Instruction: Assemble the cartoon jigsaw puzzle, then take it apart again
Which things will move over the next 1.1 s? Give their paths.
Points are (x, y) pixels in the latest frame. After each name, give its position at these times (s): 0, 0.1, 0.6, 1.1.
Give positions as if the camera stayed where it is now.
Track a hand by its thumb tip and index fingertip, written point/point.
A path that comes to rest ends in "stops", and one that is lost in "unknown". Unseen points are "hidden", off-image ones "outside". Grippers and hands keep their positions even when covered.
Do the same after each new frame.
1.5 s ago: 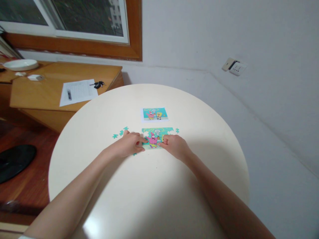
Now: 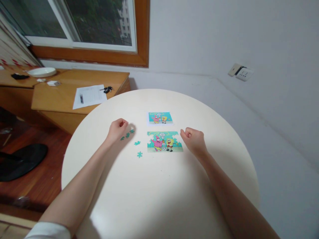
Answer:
right hand: (181, 131)/(189, 139) (184, 130)/(191, 138) (190, 130)/(196, 137) (182, 134)/(182, 132)

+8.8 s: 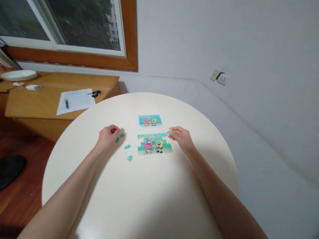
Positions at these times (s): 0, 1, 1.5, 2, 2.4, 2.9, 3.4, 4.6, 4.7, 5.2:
turquoise jigsaw piece: (169, 132) (151, 142) (150, 144) (149, 142) (140, 131) (125, 124) (125, 124) (137, 131) stops
left hand: (119, 131)/(120, 132) (150, 147)/(150, 142) (150, 147)/(150, 144) (149, 145)/(148, 142) (141, 134)/(140, 133) (124, 123)/(125, 126) (123, 125)/(126, 125) (137, 136)/(135, 132) stops
right hand: (168, 132)/(169, 130) (151, 142)/(154, 143) (149, 144)/(153, 144) (150, 143)/(149, 140) (154, 140)/(153, 139) (160, 138)/(156, 139) stops

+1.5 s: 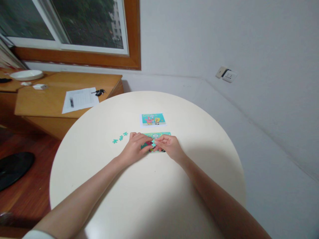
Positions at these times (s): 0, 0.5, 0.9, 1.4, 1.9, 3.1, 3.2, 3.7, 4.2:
turquoise jigsaw piece: (154, 143) (152, 140) (143, 130) (129, 122) (128, 122) (141, 130) stops
left hand: (154, 146)/(153, 143) (152, 143)/(152, 141) (145, 133)/(143, 131) (127, 122)/(129, 124) (127, 123)/(129, 124) (141, 135)/(139, 131) stops
right hand: (153, 143)/(156, 143) (154, 142)/(153, 139) (158, 138)/(157, 137) (163, 137)/(160, 138) stops

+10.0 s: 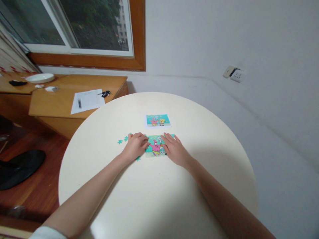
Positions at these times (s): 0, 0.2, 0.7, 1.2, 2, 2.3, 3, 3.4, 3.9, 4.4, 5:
left hand: (148, 143)/(148, 141) (148, 143)/(148, 141) (148, 142)/(149, 141) (147, 142)/(151, 141) (142, 144)/(151, 142) (143, 144)/(151, 143) (145, 144)/(150, 146) (145, 145)/(151, 147) (145, 147)/(151, 149) (144, 149)/(152, 151) (134, 139)/(142, 141)

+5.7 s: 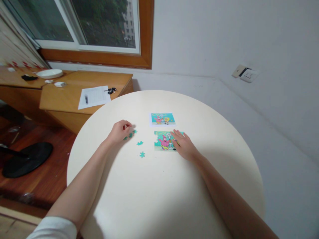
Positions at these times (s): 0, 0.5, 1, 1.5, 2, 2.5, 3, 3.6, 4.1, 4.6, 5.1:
turquoise jigsaw piece: (126, 138) (126, 138) (126, 138) (125, 138) (126, 135) (130, 135) (135, 134) (140, 138) stops
left hand: (128, 128)/(132, 128) (130, 126)/(133, 128) (130, 130)/(128, 133) (127, 138)/(124, 136) (126, 136)/(123, 136) (131, 130)/(126, 132) (135, 132)/(133, 136) (139, 133)/(138, 138) (135, 130)/(131, 135) (134, 132)/(139, 129) (138, 135)/(141, 132)
right hand: (173, 140)/(170, 133) (179, 135)/(175, 129) (185, 132)/(182, 128) (185, 132)/(181, 128) (195, 129)/(192, 126) (194, 128)/(192, 126) (192, 129)/(192, 126) (192, 129)/(191, 126) (191, 129)/(190, 127) stops

